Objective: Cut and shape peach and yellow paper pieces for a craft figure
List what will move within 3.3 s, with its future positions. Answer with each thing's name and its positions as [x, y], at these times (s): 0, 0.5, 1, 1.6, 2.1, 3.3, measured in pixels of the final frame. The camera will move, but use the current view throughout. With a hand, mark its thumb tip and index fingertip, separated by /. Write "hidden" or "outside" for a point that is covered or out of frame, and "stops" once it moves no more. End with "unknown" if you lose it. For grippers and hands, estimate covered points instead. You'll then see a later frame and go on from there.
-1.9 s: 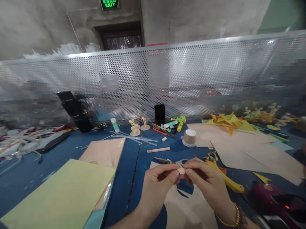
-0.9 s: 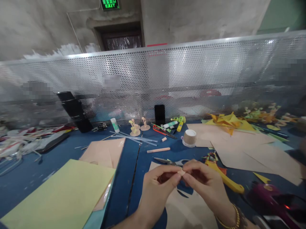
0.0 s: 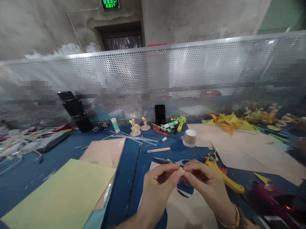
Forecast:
left hand: [181, 172]/[180, 168] [181, 173]/[181, 170] [182, 174]/[180, 171] [183, 176]/[181, 170] [185, 179]/[183, 174] [182, 174]/[178, 172]
right hand: [184, 174]/[183, 173] [184, 175]/[183, 175] [183, 175]/[184, 175] [186, 175]/[184, 174] [185, 176]/[186, 179] [183, 171]/[185, 177]

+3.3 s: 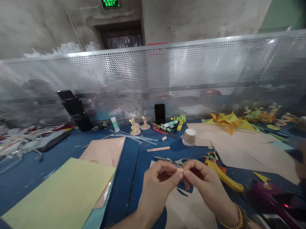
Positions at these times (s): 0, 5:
small peach paper star: [180, 170] [188, 178]
left hand: [181, 173]/[178, 171] [193, 179]/[186, 176]

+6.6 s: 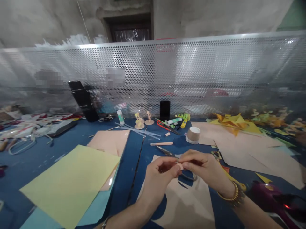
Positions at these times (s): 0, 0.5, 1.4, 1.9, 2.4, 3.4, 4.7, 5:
small peach paper star: [180, 166] [179, 169] [180, 173] stops
left hand: [181, 166]/[178, 163] [181, 177]/[180, 169] [180, 176]/[181, 171] [178, 176]/[180, 174] [184, 182]/[177, 176] [176, 174]/[181, 176] [176, 173]/[179, 170] [176, 174]/[180, 173]
right hand: [182, 163]/[179, 164] [182, 169]/[181, 170] [183, 171]/[181, 171] [183, 172]/[181, 175] [184, 171]/[183, 174] [182, 169]/[181, 176] [185, 171]/[181, 171] [184, 173]/[181, 174]

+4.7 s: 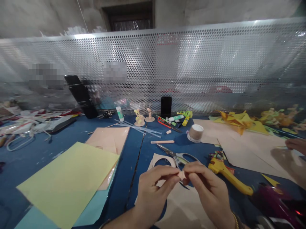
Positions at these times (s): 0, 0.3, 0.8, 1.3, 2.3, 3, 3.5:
small peach paper star: [182, 176] [183, 177] [184, 181] [180, 173] hidden [148, 152] [148, 152]
grey-handled scissors: [175, 155] [175, 155] [175, 155] [175, 155] [178, 158] [179, 146] [177, 148]
peach sheet with several round holes: [182, 201] [182, 201] [182, 201] [182, 201] [182, 201] [182, 201] [181, 217]
left hand: [178, 176]/[181, 173] [177, 177]/[182, 176] [177, 178]/[182, 181] [181, 175]/[178, 173] [150, 149]/[148, 146] [161, 183]/[167, 175] outside
right hand: [188, 174]/[184, 175] [186, 176]/[183, 177] [186, 178]/[185, 183] [184, 173]/[183, 175] [201, 168]/[197, 169] [192, 152]/[188, 147] [211, 191]/[203, 187]

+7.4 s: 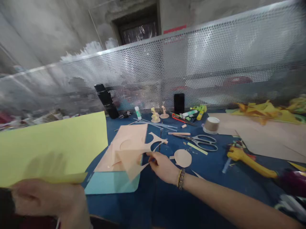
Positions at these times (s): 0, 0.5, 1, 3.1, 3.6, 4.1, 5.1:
peach sheet with several round holes: [136, 156] [139, 157] [155, 156] stops
yellow paper sheet: hidden hidden [193, 172] hidden [191, 135] [120, 162] [120, 163]
peach sheet with one round hole: [120, 144] [120, 144] [120, 144] [126, 144] [121, 126] [102, 64] [201, 176]
right hand: [152, 162]/[145, 155] [141, 177]/[133, 166] [205, 167]/[196, 162] unknown

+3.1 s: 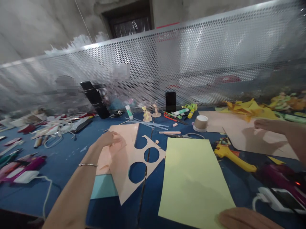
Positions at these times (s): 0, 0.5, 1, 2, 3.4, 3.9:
yellow paper sheet: hidden [178, 135] [108, 163] stops
peach sheet with one round hole: [115, 145] [104, 128] [60, 58] [186, 176] stops

